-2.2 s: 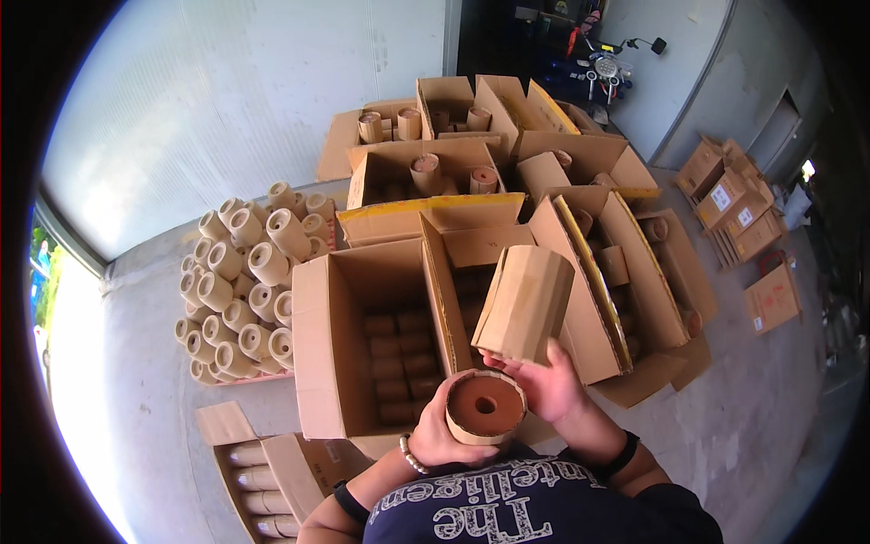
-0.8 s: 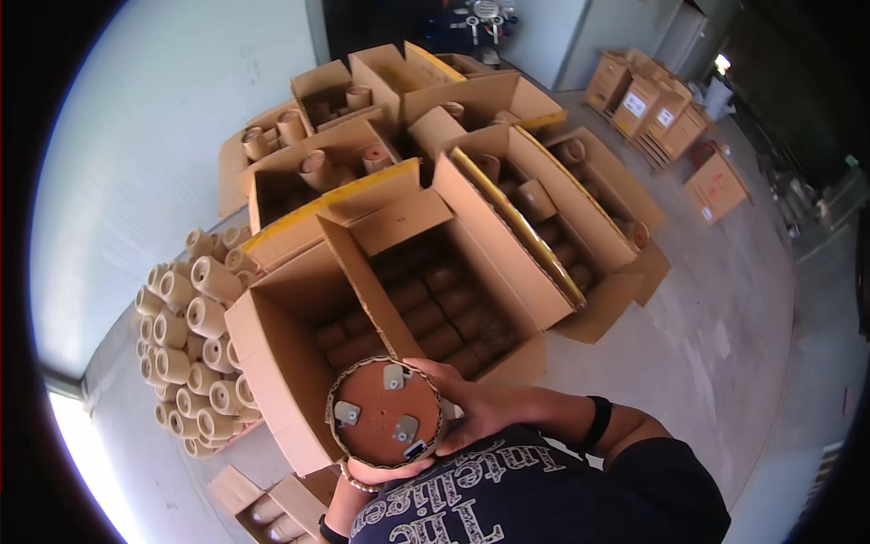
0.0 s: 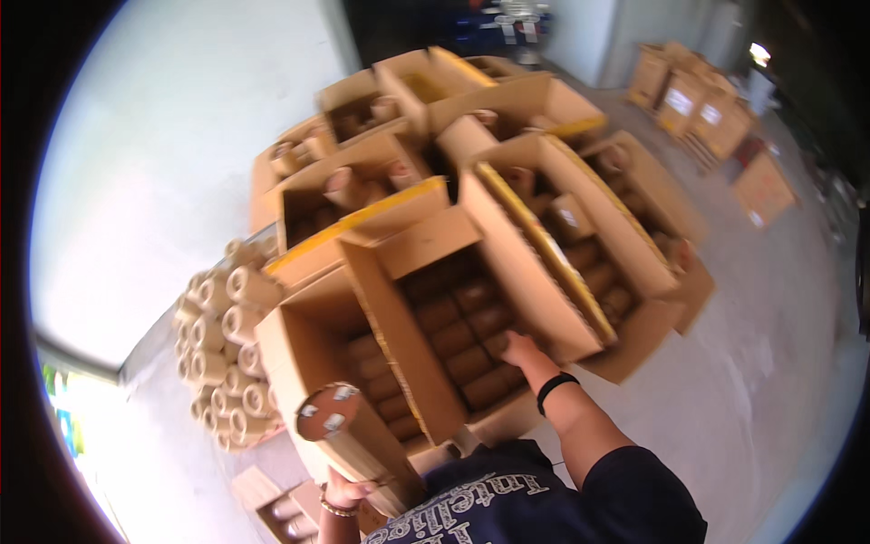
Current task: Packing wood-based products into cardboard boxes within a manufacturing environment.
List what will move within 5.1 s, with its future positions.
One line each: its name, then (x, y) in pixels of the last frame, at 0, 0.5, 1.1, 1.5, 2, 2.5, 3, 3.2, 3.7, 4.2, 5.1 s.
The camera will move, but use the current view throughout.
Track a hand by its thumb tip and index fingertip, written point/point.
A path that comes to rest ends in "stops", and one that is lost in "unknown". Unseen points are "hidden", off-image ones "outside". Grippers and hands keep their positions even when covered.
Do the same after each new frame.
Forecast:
cardboard-wrapped brown cylinder: (386, 479) hidden hidden hidden hidden hidden hidden hidden hidden (331, 389) (317, 371)
cardboard-wrapped brown cylinder: (340, 424) (390, 458) (387, 470) (399, 445) (398, 447) (399, 447) (396, 434) (385, 436) (397, 444) (246, 342) (253, 357)
beige wiping cloth: (506, 343) (467, 379) (296, 503) (311, 466) (311, 491) (324, 502) (337, 447) (334, 482) (328, 504) (453, 374) (284, 431)
left hand: (370, 486)/(359, 433) (408, 514)/(370, 444) (407, 505)/(384, 430) (406, 503)/(389, 419) (406, 501)/(389, 420) (409, 498)/(390, 418) (404, 498)/(382, 415) (400, 498)/(378, 417) (405, 496)/(384, 417) (255, 378)/(289, 340) unknown
right hand: (505, 354)/(512, 338) (528, 343)/(528, 337) (354, 506)/(326, 491) (351, 453)/(317, 454) (353, 478)/(326, 479) (358, 479)/(339, 482) (377, 429)/(348, 433) (380, 464)/(345, 467) (352, 466)/(337, 472) (451, 314)/(444, 295) (332, 424)/(307, 417)

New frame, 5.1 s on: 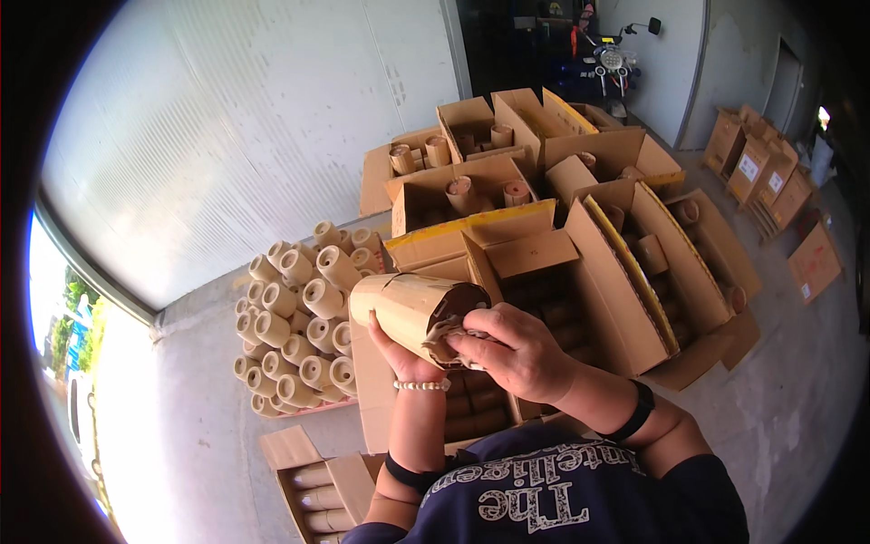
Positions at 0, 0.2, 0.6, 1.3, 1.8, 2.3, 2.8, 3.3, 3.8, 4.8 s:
cardboard-wrapped brown cylinder: (437, 329) (435, 325) (446, 328) (445, 326) (443, 332) (466, 333) (479, 336) (456, 354) (421, 356) hidden
cardboard-wrapped brown cylinder: (375, 306) (376, 309) (384, 309) (380, 310) (381, 311) (403, 308) (412, 315) (404, 307) (408, 303) hidden
beige wiping cloth: (446, 343) (495, 326) (487, 331) (465, 376) (501, 342) (544, 334) (626, 370) (624, 382) (618, 386) hidden
right hand: (475, 353)/(464, 338) (506, 343)/(494, 322) (500, 343)/(488, 324) (482, 383)/(461, 362) (520, 352)/(504, 336) (550, 345)/(534, 316) (628, 370)/(628, 352) (628, 395)/(629, 372) (621, 396)/(628, 382) (646, 426)/(657, 417)

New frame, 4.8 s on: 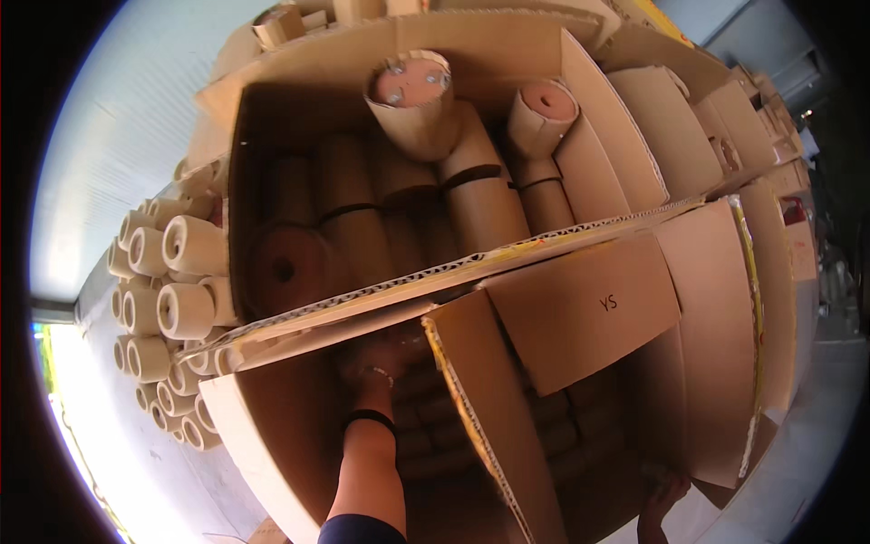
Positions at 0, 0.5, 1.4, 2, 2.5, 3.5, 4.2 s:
beige wiping cloth: hidden (649, 480) (645, 452) (678, 492) hidden hidden hidden
left hand: (404, 365)/(395, 341) (390, 397)/(380, 376) (439, 497)/(414, 476) outside/(428, 538) outside outside outside
right hand: (659, 487)/(672, 476) (655, 493)/(664, 476) (654, 477)/(663, 469) (674, 505)/(688, 480) (590, 398)/(578, 387) (579, 348)/(573, 334) (580, 342)/(573, 324)

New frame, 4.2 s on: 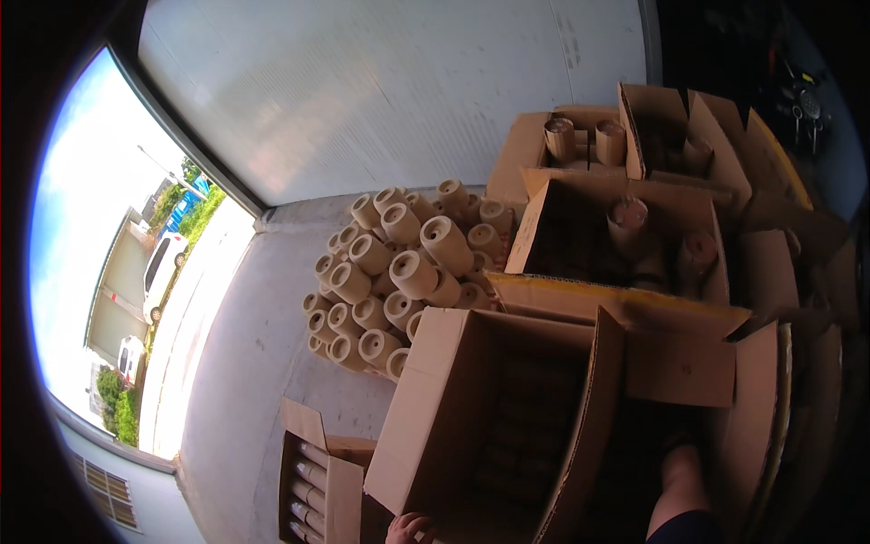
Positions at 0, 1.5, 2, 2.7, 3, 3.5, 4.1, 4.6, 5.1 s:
left hand: (433, 529)/(429, 521) outside outside outside outside outside outside outside outside

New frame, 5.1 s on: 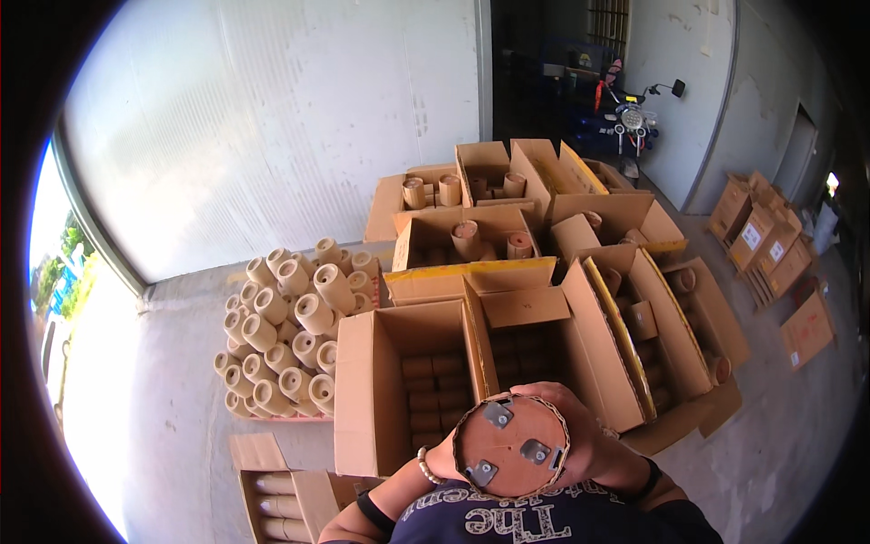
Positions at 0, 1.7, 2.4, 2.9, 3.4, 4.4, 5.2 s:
beige wiping cloth: (609, 433) (609, 433) (612, 412) (616, 348) (489, 443) (515, 415) (522, 428)
cardboard-wrapped brown cylinder: (510, 446) hidden (510, 432) (523, 428) (519, 454) (525, 436) (527, 434)
right hand: (524, 490)/(526, 390) (612, 412)/(618, 401) (590, 437)/(595, 430) (625, 397)/(626, 371) (513, 457)/(497, 440) (530, 411)/(532, 404) (530, 421)/(521, 411)

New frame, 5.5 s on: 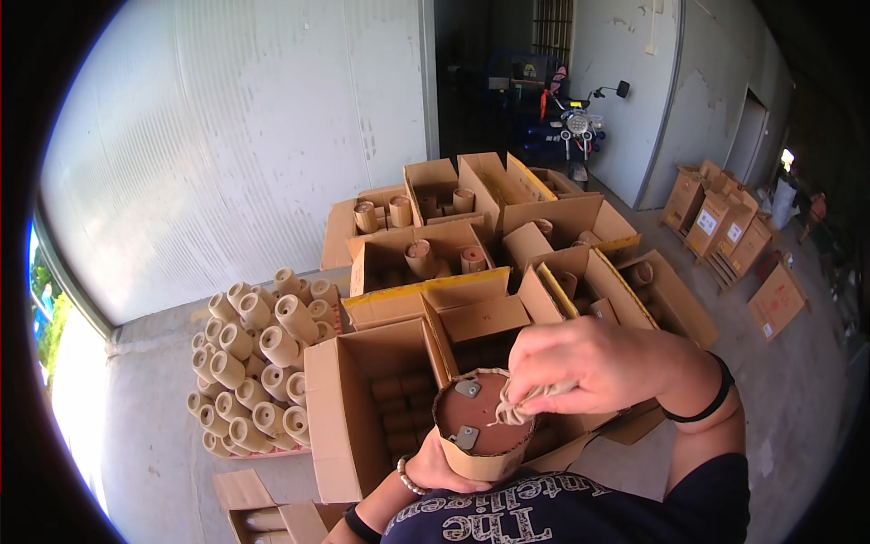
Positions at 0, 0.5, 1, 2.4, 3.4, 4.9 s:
beige wiping cloth: (519, 403) (486, 385) (589, 382) (472, 394) (462, 364) (552, 491)
cardboard-wrapped brown cylinder: hidden hidden (467, 442) (428, 381) (424, 383) (418, 408)
cardboard-wrapped brown cylinder: (484, 423) (492, 428) (437, 367) (369, 350) (371, 355) (376, 429)
left hand: (488, 490)/(489, 416) (495, 491)/(491, 416) (451, 421)/(460, 388) (363, 359)/(396, 338) (364, 362)/(399, 344) (413, 434)/(400, 406)
right hand: (535, 407)/(529, 401) (507, 392)/(502, 388) (602, 326)/(590, 295) (482, 390)/(479, 372) (479, 384)/(465, 366) (558, 489)/(557, 483)

